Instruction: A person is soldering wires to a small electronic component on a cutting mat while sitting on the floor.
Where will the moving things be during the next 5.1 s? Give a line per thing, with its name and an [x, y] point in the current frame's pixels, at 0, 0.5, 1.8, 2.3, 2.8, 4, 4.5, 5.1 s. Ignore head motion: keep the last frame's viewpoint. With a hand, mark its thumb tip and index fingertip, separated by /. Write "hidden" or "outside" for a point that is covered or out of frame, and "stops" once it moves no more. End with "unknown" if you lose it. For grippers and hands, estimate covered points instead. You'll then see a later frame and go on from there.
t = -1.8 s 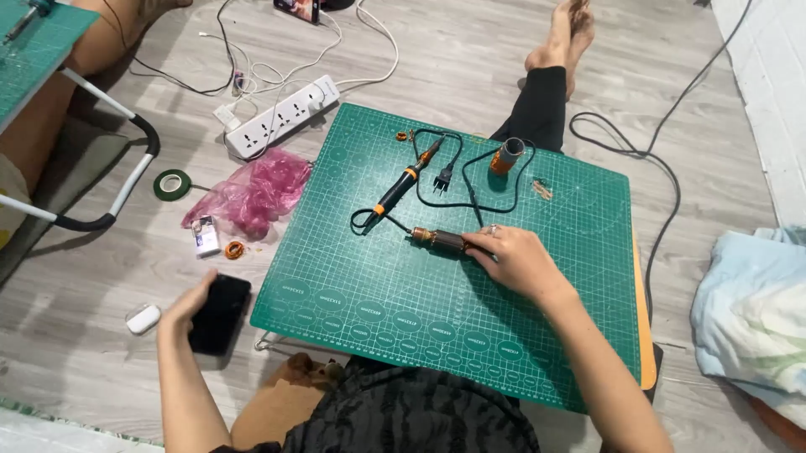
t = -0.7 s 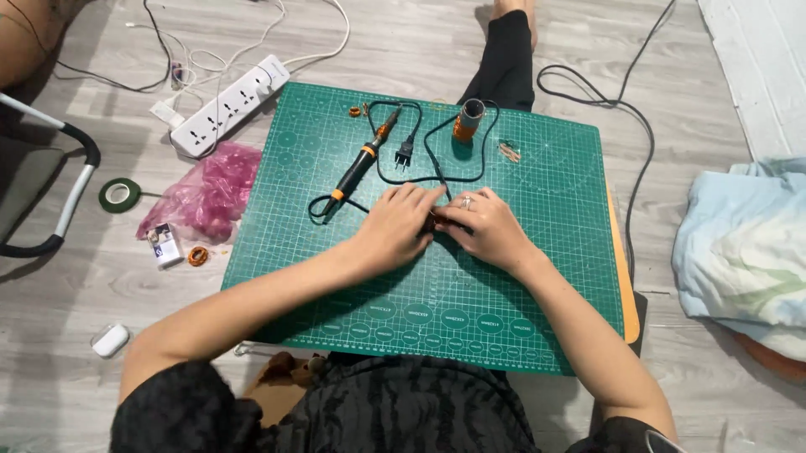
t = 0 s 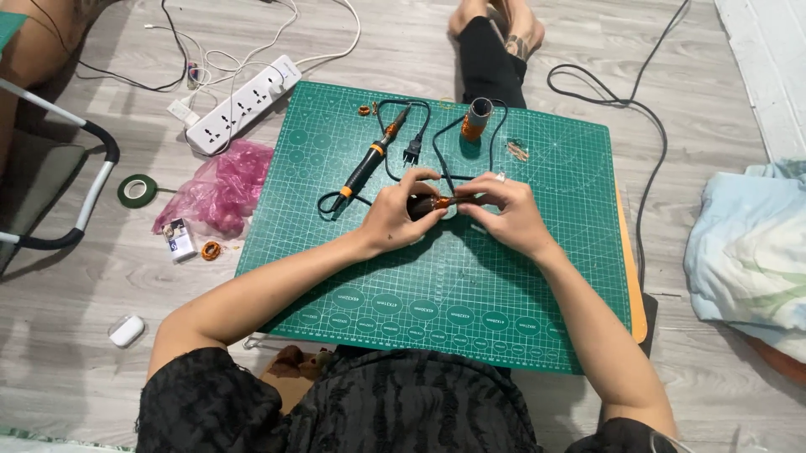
motor armature with copper windings: [426, 205] [426, 218] [414, 193] [417, 196] [422, 208] [429, 217] [442, 215] [426, 200]
left hand: [443, 211]/[439, 177] [447, 225]/[446, 194] [434, 195]/[443, 187] [434, 196]/[443, 187] [440, 207]/[450, 198] [444, 221]/[453, 205] [444, 217]/[451, 205] [442, 198]/[455, 172]
right hand: [460, 206]/[456, 190] [505, 156]/[496, 157] [497, 190]/[481, 198] [468, 188]/[466, 190] [461, 190]/[457, 195] [464, 192]/[459, 192] [465, 194]/[457, 199] [476, 195]/[473, 189]

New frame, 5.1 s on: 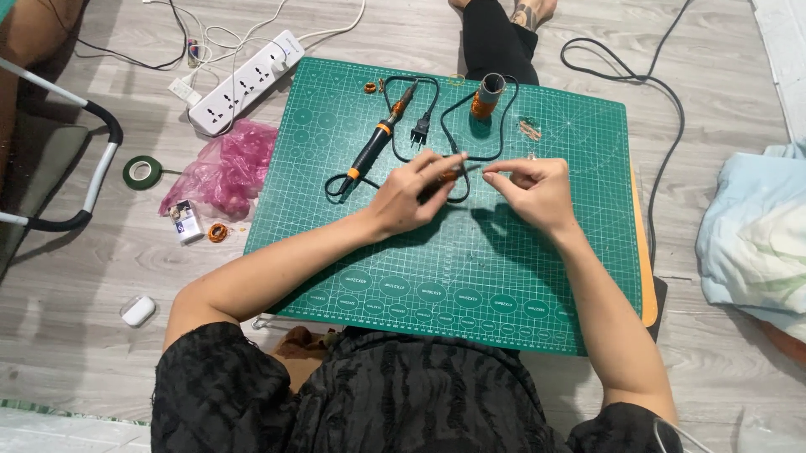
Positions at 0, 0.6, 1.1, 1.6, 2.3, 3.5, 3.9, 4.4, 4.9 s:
motor armature with copper windings: [436, 184] [436, 190] [434, 182] [436, 192] [443, 217] [432, 198] [424, 182] [440, 205] [436, 194]
left hand: [453, 182]/[467, 155] [455, 191]/[470, 168] [452, 181]/[464, 154] [454, 194]/[466, 169] [455, 221]/[459, 205] [458, 198]/[457, 189] [447, 176]/[448, 164] [452, 206]/[463, 180] [451, 192]/[457, 184]
right hand: [488, 179]/[485, 173] [493, 168]/[488, 159] [481, 187]/[477, 184] [478, 182]/[474, 184] [489, 167]/[487, 159] [450, 199]/[450, 167] [462, 187]/[456, 192] [470, 195]/[456, 199] [458, 198]/[454, 196]

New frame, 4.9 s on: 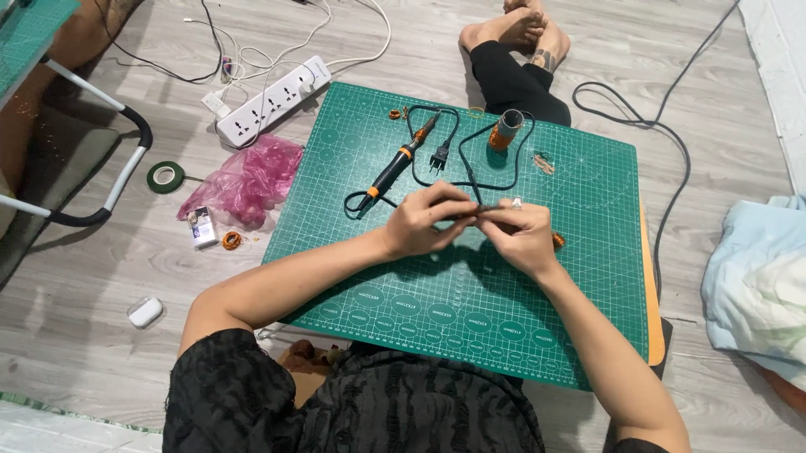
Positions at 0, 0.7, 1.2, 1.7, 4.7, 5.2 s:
motor armature with copper windings: [455, 215] [464, 241] [467, 228] [470, 230] [444, 230] [444, 230]
left hand: [470, 214]/[477, 207] [475, 245]/[485, 230] [475, 225]/[479, 215] [476, 240]/[480, 234] [311, 336]/[313, 333] [317, 362]/[320, 357]
right hand: [475, 220]/[472, 218] [493, 216]/[490, 212] [489, 222]/[486, 225] [488, 222]/[485, 222] unknown

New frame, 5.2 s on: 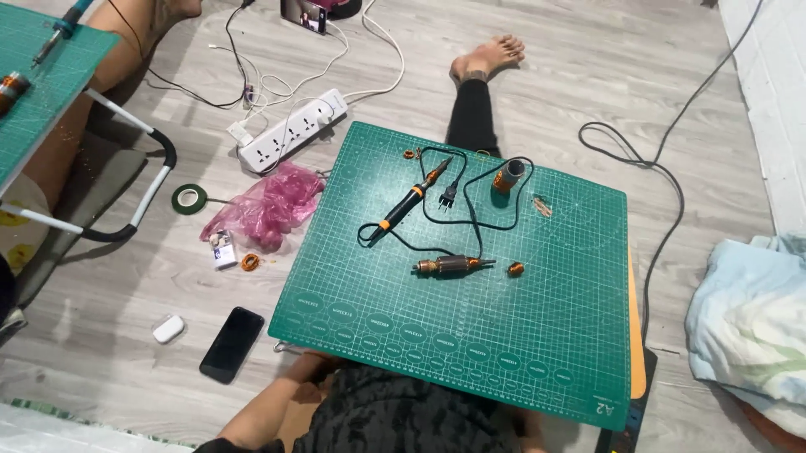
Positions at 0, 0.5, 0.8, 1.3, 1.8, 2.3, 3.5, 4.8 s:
motor armature with copper windings: [452, 266] [452, 266] [452, 266] [470, 258] [448, 228] [450, 239] [447, 240] [441, 231]
left hand: [326, 377]/[328, 372] [307, 410]/[309, 404] [411, 303]/[448, 289] [475, 265]/[475, 247] [461, 230]/[468, 218] [464, 238]/[475, 232] [467, 243]/[469, 232] [456, 230]/[463, 214]

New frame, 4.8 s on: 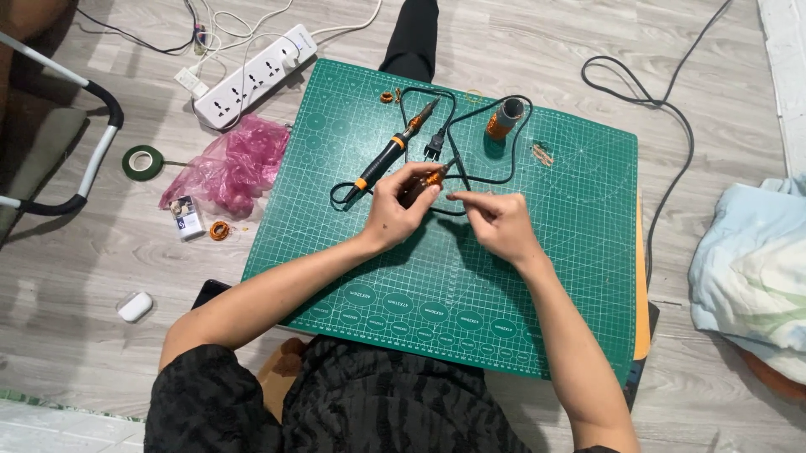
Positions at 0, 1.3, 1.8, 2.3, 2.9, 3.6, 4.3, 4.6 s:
motor armature with copper windings: [419, 187] [449, 228] [450, 242] [451, 245] [449, 209] [454, 240] [453, 211] [455, 237]
left hand: [436, 186]/[443, 168] [462, 234]/[459, 221] [461, 251]/[461, 235] [459, 249]/[471, 234] [459, 211]/[459, 198] [462, 244]/[473, 225] [459, 212]/[454, 203] [463, 239]/[474, 217]
right hand: [470, 203]/[451, 195] [463, 219]/[450, 216] [482, 208]/[463, 209] [479, 202]/[464, 201] [474, 214]/[466, 214] [473, 205]/[471, 205] [475, 202]/[471, 206] [474, 207]/[481, 211]

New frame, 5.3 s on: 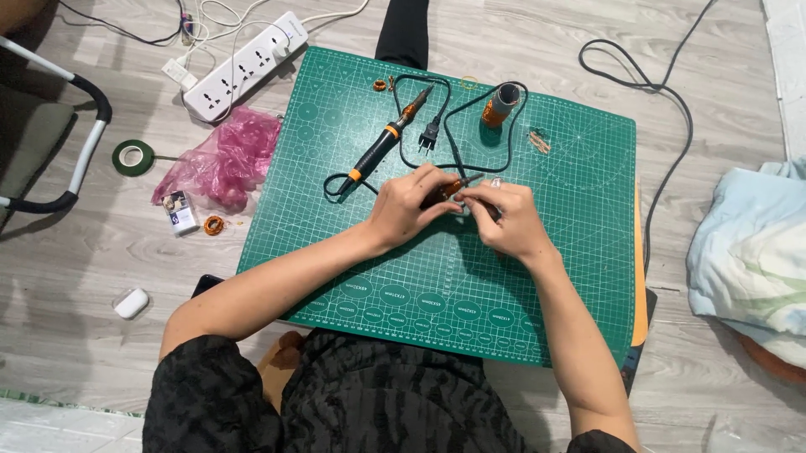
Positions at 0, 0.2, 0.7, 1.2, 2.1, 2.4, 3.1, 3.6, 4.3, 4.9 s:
motor armature with copper windings: [438, 194] [441, 197] [448, 207] [457, 234] [457, 220] [455, 213] [452, 193] [455, 205] stops
left hand: [462, 206]/[456, 179] [455, 203]/[458, 181] [457, 211]/[456, 197] [464, 235]/[467, 226] [449, 215]/[474, 208] [455, 209]/[468, 204] [452, 189]/[462, 184] [455, 202]/[469, 190] stops
right hand: [469, 197]/[459, 199] [467, 202]/[461, 202] [469, 193]/[469, 203] [470, 204]/[468, 202] [479, 196]/[479, 195] [474, 194]/[474, 189] [475, 203]/[472, 207] [476, 186]/[476, 187] [472, 198]/[470, 190] [480, 186]/[482, 194]

